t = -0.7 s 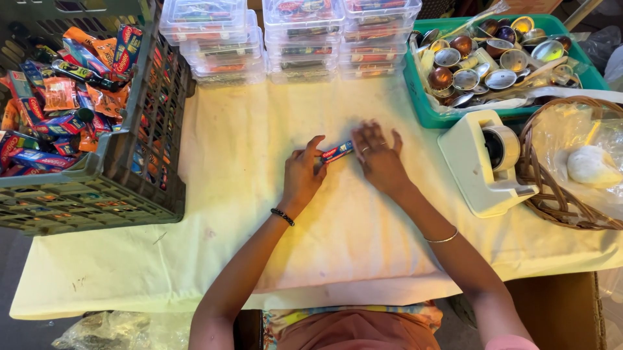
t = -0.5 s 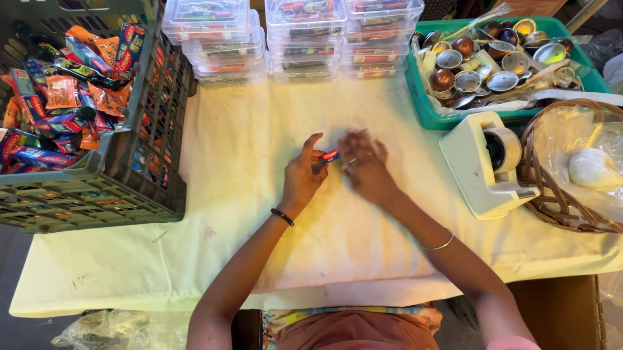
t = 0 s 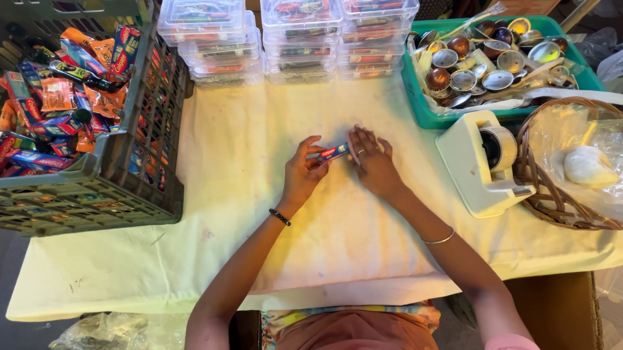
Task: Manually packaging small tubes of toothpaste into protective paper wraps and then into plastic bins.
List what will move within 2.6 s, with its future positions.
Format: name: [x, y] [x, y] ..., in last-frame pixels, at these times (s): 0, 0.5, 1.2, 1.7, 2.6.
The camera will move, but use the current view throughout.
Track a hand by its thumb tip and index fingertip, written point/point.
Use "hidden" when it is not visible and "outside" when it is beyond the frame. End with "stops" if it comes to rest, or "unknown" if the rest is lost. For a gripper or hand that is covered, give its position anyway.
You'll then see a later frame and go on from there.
small red and blue toothpaste tube: [334, 153] [331, 162] [331, 156] [337, 164] [351, 176]
left hand: [328, 160]/[319, 137] [333, 173]/[319, 145] [316, 152]/[329, 159] [334, 177]/[332, 148] [340, 187]/[344, 184]
right hand: [351, 159]/[350, 132] [329, 184]/[325, 151] [344, 165]/[353, 147] [343, 167]/[342, 151] [355, 150]/[355, 170]

